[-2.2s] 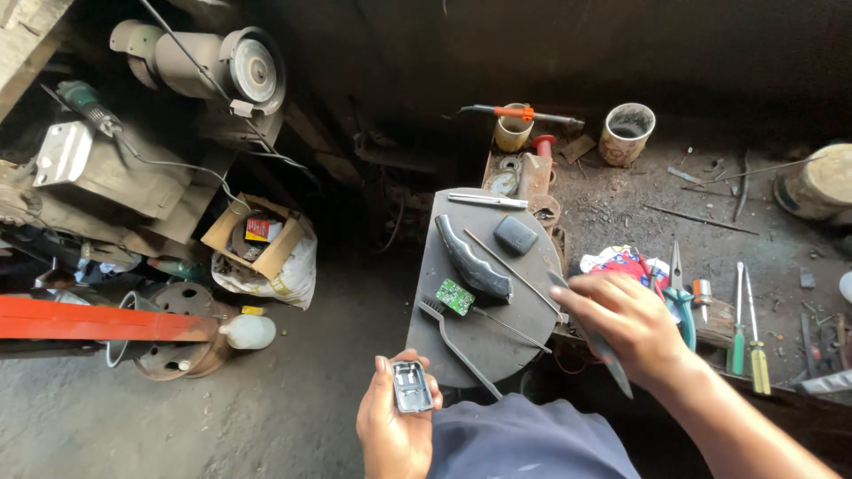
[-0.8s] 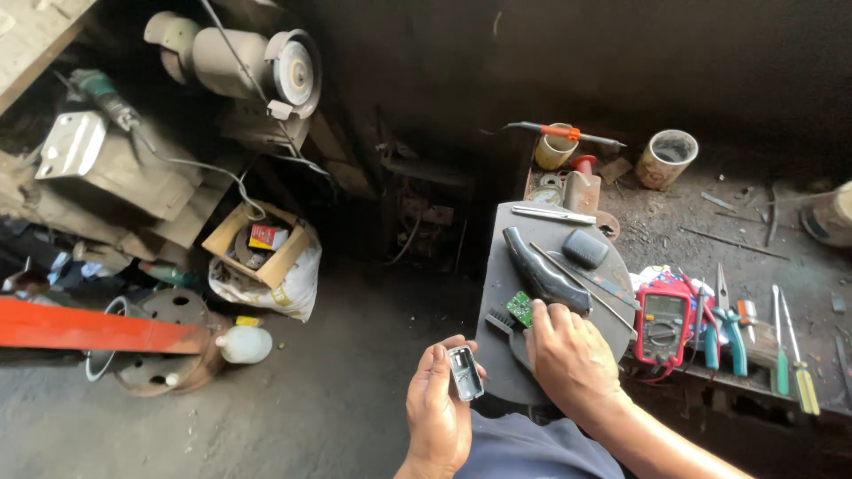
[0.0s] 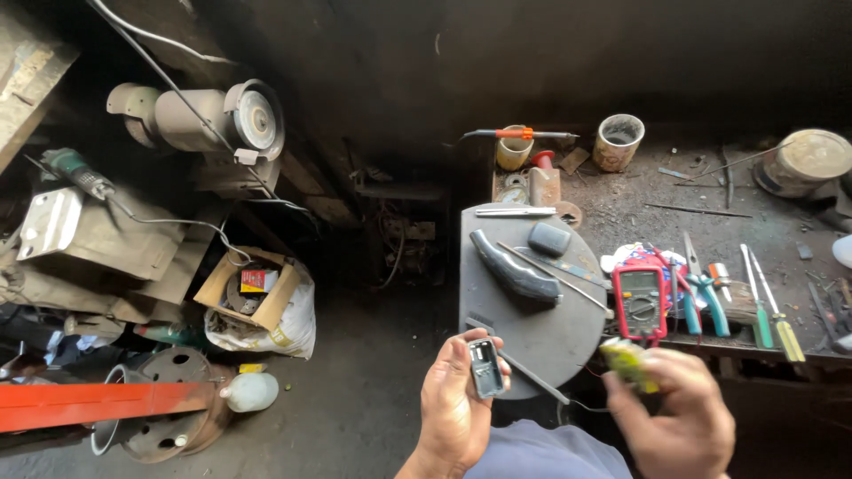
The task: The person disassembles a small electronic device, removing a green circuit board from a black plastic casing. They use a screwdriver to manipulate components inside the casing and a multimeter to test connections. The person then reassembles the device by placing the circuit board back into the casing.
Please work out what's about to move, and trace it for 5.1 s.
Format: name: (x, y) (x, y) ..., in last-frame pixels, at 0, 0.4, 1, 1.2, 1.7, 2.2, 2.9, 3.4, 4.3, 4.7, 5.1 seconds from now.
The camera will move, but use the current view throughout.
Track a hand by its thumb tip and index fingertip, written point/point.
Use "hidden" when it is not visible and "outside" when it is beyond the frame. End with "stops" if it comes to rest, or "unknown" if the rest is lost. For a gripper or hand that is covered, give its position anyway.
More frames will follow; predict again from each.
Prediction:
black plastic casing half: (486, 367) (556, 378) (545, 374) (542, 375) (543, 378) (541, 385) (540, 381) (523, 377) (504, 373) stops
green circuit board with cable: (628, 365) (581, 367) (559, 358) (554, 362) (551, 366) (550, 378) (545, 376) (526, 372) (507, 374) stops
left hand: (457, 341)/(483, 336) (538, 367)/(535, 345) (524, 358)/(525, 337) (523, 362)/(526, 341) (523, 368)/(529, 345) (523, 370)/(528, 347) (515, 357)/(534, 346) (541, 387)/(524, 353) (506, 359)/(493, 343) (504, 361)/(489, 346) (508, 362)/(489, 349)
right hand: (609, 377)/(645, 365) (588, 387)/(596, 372) (575, 398)/(564, 369) (568, 405)/(552, 371) (561, 404)/(550, 377) (569, 405)/(550, 362) (560, 391)/(544, 362) (557, 387)/(530, 365) (541, 413)/(544, 418) (539, 402)/(550, 414) (537, 408)/(537, 412)

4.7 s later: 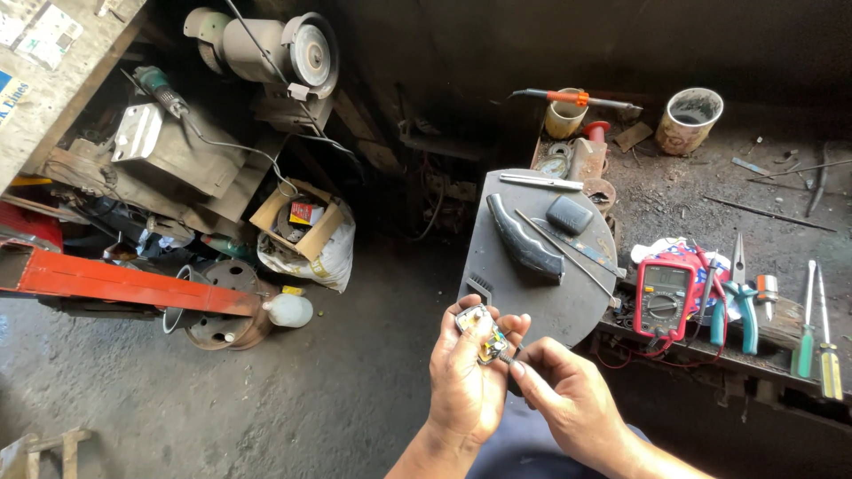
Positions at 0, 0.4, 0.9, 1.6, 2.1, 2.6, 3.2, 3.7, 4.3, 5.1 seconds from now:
black plastic casing half: (479, 335) (479, 334) (475, 334) (468, 337) (463, 340) (465, 341) (462, 335) (463, 336) (466, 344) (477, 347)
green circuit board with cable: (483, 337) (483, 335) (478, 335) (472, 338) (467, 341) (468, 342) (465, 336) (465, 336) (468, 345) (477, 348)
left hand: (483, 320)/(475, 304) (487, 322)/(474, 307) (480, 323)/(468, 308) (474, 329)/(462, 312) (467, 329)/(455, 315) (466, 330)/(457, 317) (465, 324)/(456, 311) (467, 326)/(461, 315) (471, 338)/(468, 325) (477, 348)/(483, 316)
right hand: (513, 366)/(521, 380) (509, 371)/(509, 375) (504, 372)/(500, 359) (499, 371)/(492, 369) (493, 371)/(488, 375) (492, 366)/(498, 385) (494, 363)/(490, 377) (489, 363)/(501, 383) (488, 368)/(507, 387) (499, 375)/(494, 368)

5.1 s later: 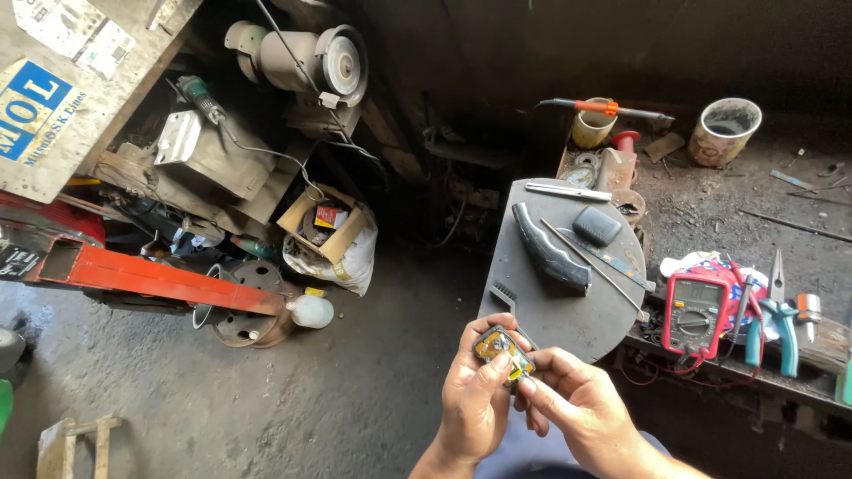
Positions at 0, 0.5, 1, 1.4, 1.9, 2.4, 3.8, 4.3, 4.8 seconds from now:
black plastic casing half: (502, 355) (503, 371) (505, 373) (501, 369) (494, 357) (505, 359) (521, 366) (518, 357) (516, 357)
green circuit board with cable: (502, 357) (503, 371) (505, 378) (501, 374) (496, 358) (505, 359) (522, 363) (518, 354) (517, 356)
left hand: (502, 356)/(509, 325) (514, 372)/(503, 353) (515, 384)/(509, 356) (516, 380)/(508, 355) (503, 351)/(499, 340) (517, 359)/(510, 344) (499, 375)/(506, 356) (509, 367)/(504, 345) (514, 375)/(504, 346)
right hand: (523, 384)/(518, 378) (536, 398)/(518, 365) (534, 397)/(524, 382) (532, 391)/(531, 384) (526, 369)/(517, 367) (523, 380)/(528, 367) (541, 387)/(525, 350) (530, 381)/(520, 340) (525, 379)/(518, 345)

